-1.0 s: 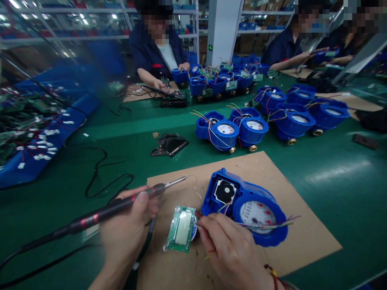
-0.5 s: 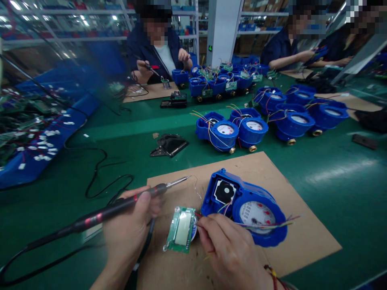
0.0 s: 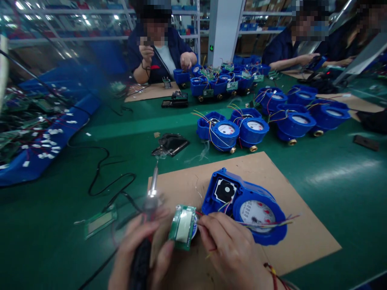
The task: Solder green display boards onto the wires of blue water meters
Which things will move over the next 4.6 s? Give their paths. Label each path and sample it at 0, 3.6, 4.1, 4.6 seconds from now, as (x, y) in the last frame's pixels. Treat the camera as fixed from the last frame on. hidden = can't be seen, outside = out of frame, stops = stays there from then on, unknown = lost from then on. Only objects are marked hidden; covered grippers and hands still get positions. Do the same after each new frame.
black and red soldering iron: (146, 230) hidden hidden (180, 223)
green display board: (183, 227) (182, 224) (187, 220) (192, 216)

